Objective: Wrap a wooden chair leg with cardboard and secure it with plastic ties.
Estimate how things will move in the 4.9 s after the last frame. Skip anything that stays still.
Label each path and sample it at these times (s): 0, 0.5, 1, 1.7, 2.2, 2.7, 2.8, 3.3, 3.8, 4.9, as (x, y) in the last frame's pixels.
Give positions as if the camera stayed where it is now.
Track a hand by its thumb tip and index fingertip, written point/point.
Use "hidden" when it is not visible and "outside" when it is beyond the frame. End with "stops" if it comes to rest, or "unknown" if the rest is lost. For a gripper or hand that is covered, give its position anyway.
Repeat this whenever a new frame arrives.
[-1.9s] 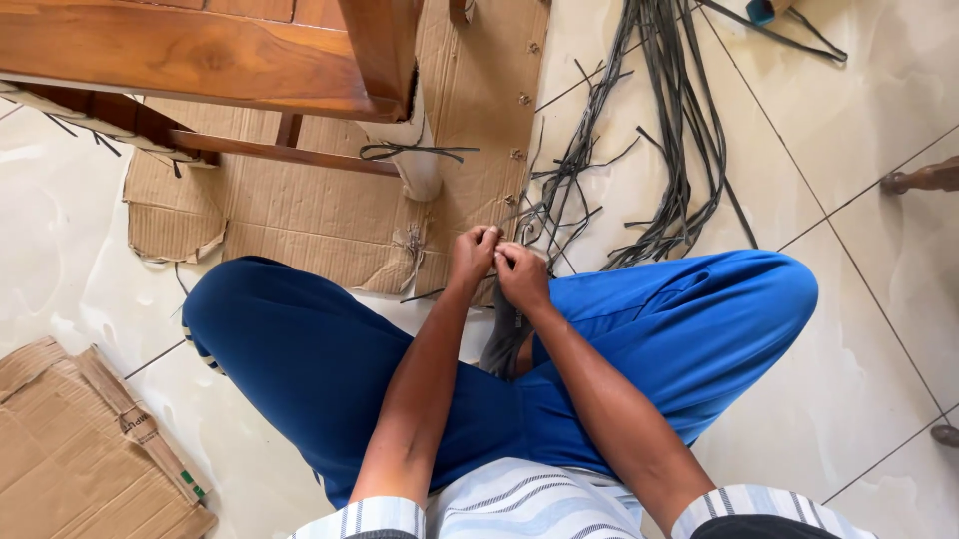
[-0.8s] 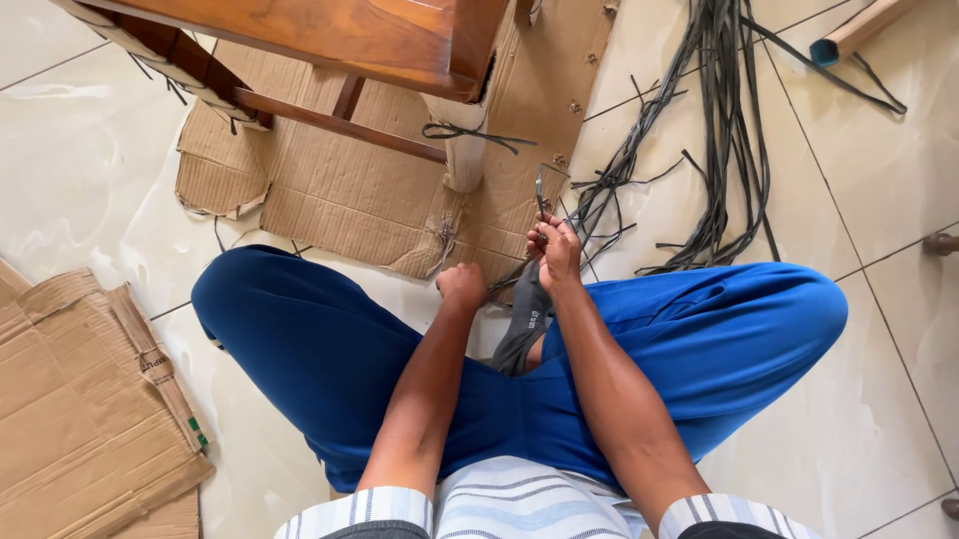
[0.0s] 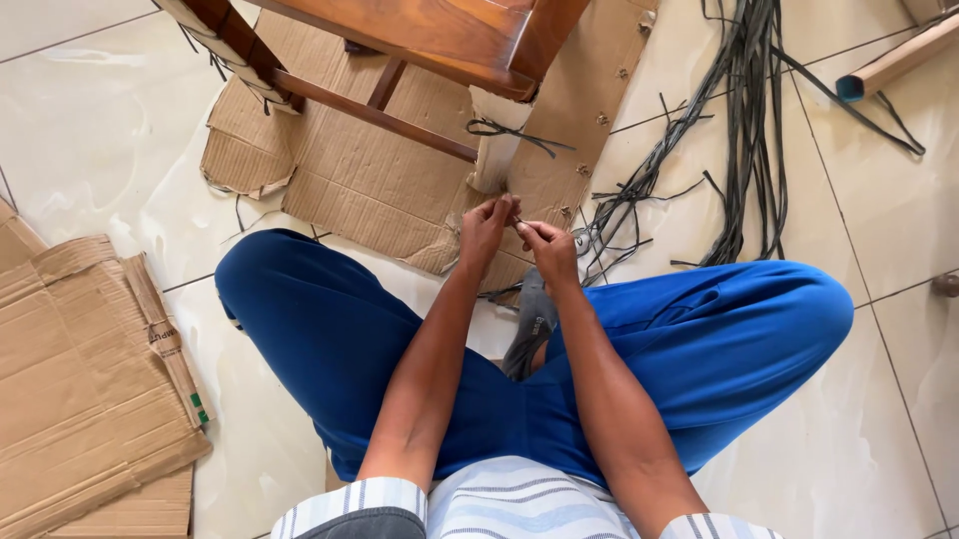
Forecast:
black plastic tie: (515, 219) (520, 189) (563, 129) (545, 148) (544, 147) (530, 140) (524, 141) (501, 171) (495, 178) (499, 171)
left hand: (509, 198)/(516, 202) (522, 200)/(519, 198) (482, 135)/(481, 122) (488, 134)/(481, 138) (487, 139)/(481, 128) (475, 136)/(471, 124) (470, 149)/(472, 140) (476, 140)/(483, 145) (499, 167)/(498, 173) (499, 195)/(496, 174)
right hand: (518, 225)/(517, 222) (535, 209)/(536, 215) (566, 121)/(567, 132) (530, 112)/(526, 125) (530, 115)/(522, 124) (529, 116)/(524, 121) (531, 122)/(527, 127) (517, 160)/(512, 162) (497, 198)/(489, 200) (512, 170)/(510, 175)

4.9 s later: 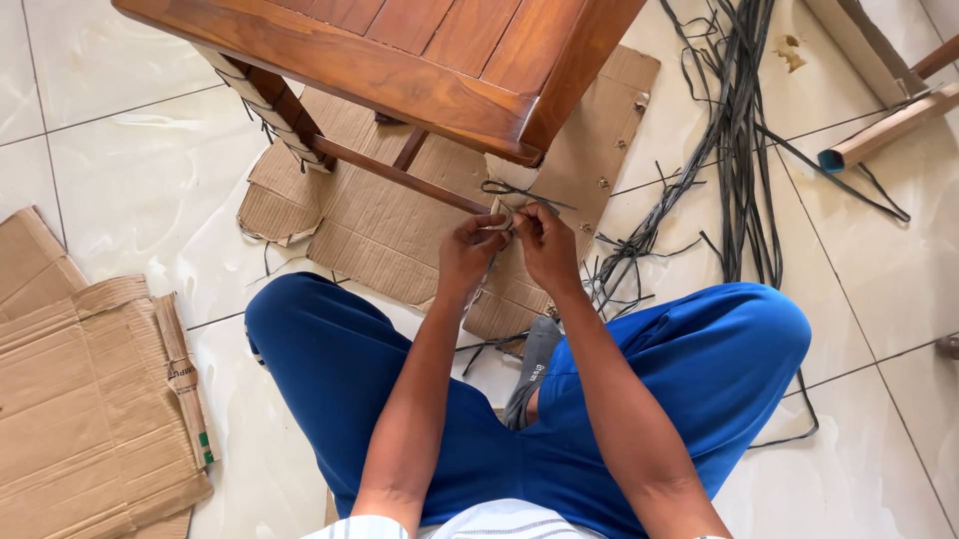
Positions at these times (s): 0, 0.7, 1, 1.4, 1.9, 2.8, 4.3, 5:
left hand: (508, 239)/(506, 221) (511, 238)/(510, 238) (502, 221)/(505, 231) (471, 210)/(500, 219) (505, 220)/(506, 223) (499, 235)/(498, 232) (495, 239)/(505, 232) (505, 222)/(513, 215)

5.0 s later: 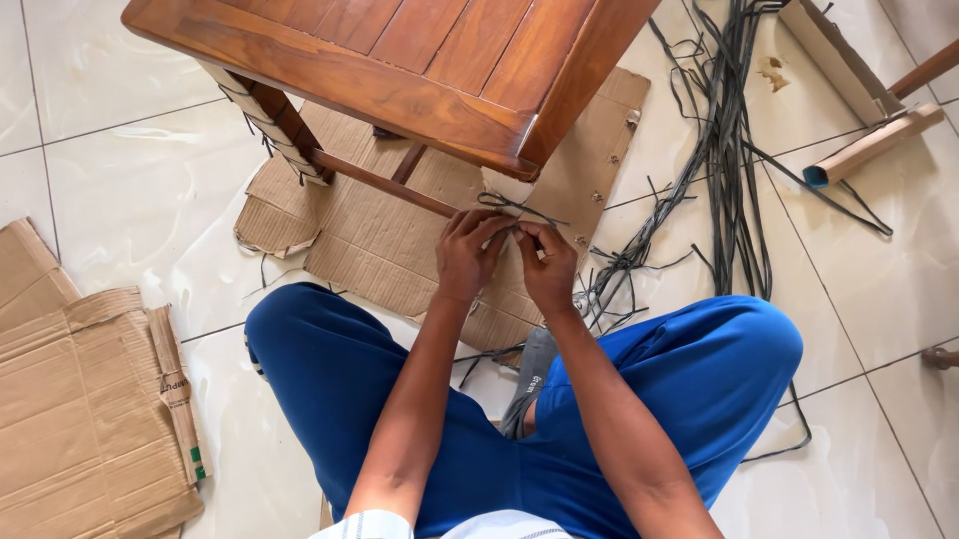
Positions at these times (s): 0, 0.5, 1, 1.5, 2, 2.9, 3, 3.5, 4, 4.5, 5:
black plastic tie: (514, 223) (514, 222) (512, 220) (512, 215) (513, 216) (520, 218) (520, 217) (523, 215) (518, 202) stops
left hand: (507, 228)/(515, 222) (507, 224)/(512, 222) (506, 224)/(510, 224) (504, 219)/(512, 218) (505, 226)/(510, 222) (496, 221)/(501, 215) (496, 221)/(501, 215) (497, 219)/(500, 211) (504, 246)/(501, 238) (502, 269)/(502, 262) (503, 268)/(503, 261)
right hand: (519, 230)/(517, 229) (519, 229)/(520, 220) (521, 227)/(517, 223) (520, 226)/(514, 220) (520, 227)/(514, 222) (530, 223)/(530, 217) (532, 223)/(533, 219) (537, 221)/(541, 226) (530, 265)/(528, 262) (501, 339)/(499, 328) (502, 338)/(513, 335)

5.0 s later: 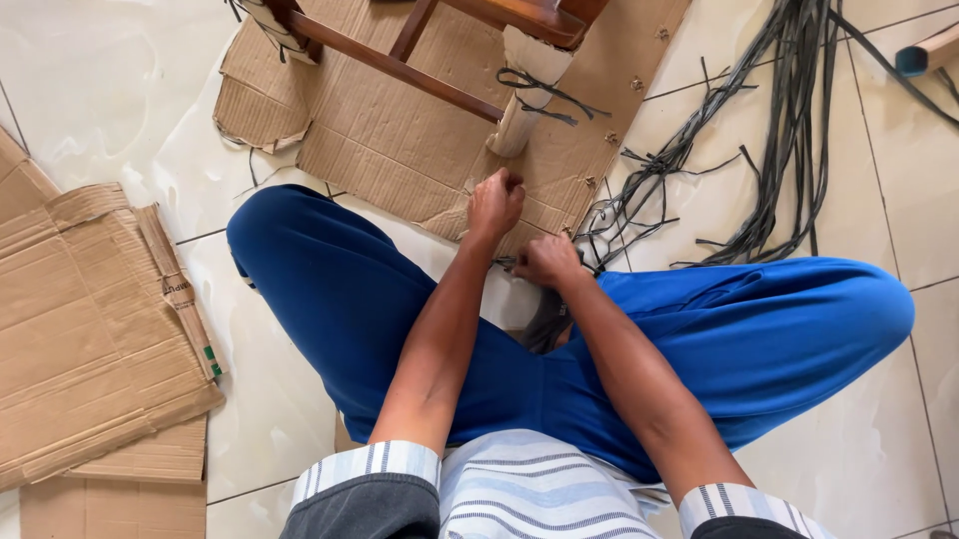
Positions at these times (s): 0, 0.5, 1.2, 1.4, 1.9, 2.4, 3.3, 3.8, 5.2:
black plastic tie: hidden hidden hidden hidden hidden (558, 185) (545, 184) (627, 132) (548, 149)
left hand: (518, 193)/(518, 185) (520, 193)/(520, 186) (523, 195)/(521, 189) (523, 194)/(521, 190) (525, 196)/(524, 190) (546, 189)/(546, 201) (539, 183)/(532, 199) (479, 93)/(482, 112) (511, 156)/(513, 148)
right hand: (514, 271)/(525, 267) (510, 272)/(517, 269) (558, 236)/(563, 218) (571, 231)/(576, 220) (582, 234)/(578, 230) (573, 194)/(568, 190) (547, 189)/(533, 184) (630, 129)/(628, 135) (556, 152)/(551, 158)

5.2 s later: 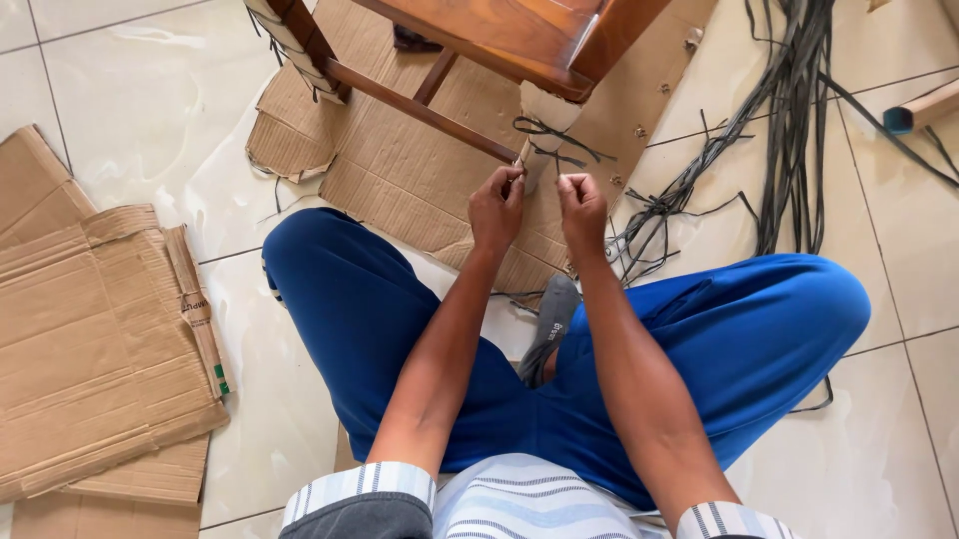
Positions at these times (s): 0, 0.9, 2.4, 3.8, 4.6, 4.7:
black plastic tie: (554, 175) (532, 196) (528, 188) (540, 180) (531, 183) (532, 181)
left hand: (520, 181)/(522, 173) (534, 202)/(535, 202) (530, 213)/(534, 199) (525, 179)/(528, 186) (524, 191)/(519, 194) (520, 188)/(517, 192)
right hand: (562, 178)/(557, 183) (533, 225)/(527, 225) (535, 193)/(534, 189) (537, 189)/(539, 192) (543, 190)/(546, 188) (549, 185)/(553, 191)

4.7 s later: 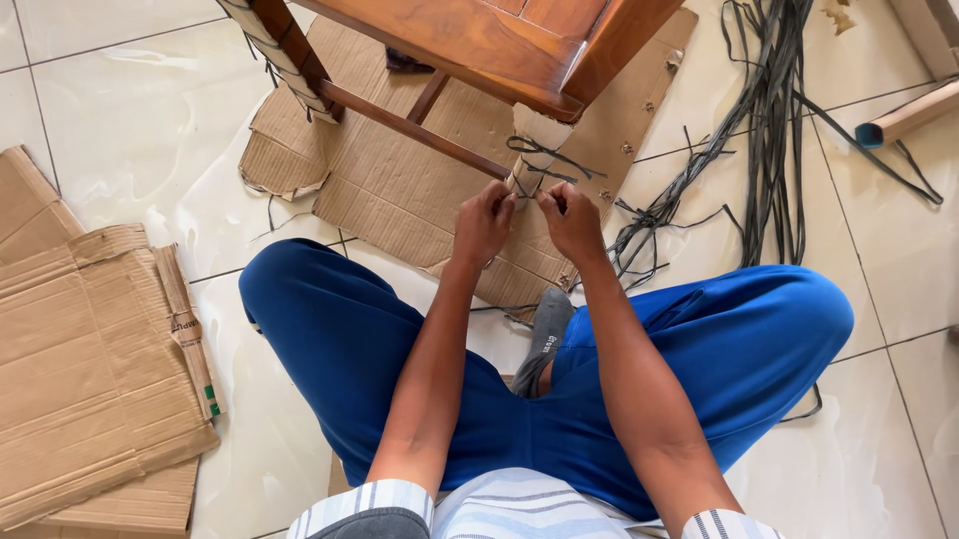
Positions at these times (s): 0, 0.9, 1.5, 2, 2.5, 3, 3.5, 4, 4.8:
left hand: (513, 201)/(511, 205) (491, 196)/(493, 193) (507, 214)/(518, 209) (501, 184)/(510, 190) (513, 196)/(512, 194) (517, 200)/(517, 196) (515, 198)/(517, 197) (519, 193)/(516, 187) (521, 183)/(520, 182)
right hand: (541, 198)/(544, 204) (552, 184)/(550, 190) (529, 203)/(522, 191) (525, 200)/(520, 192) (527, 202)/(525, 198) (529, 202)/(530, 196) (523, 206)/(524, 196) (523, 208)/(523, 199) (523, 211)/(524, 217)

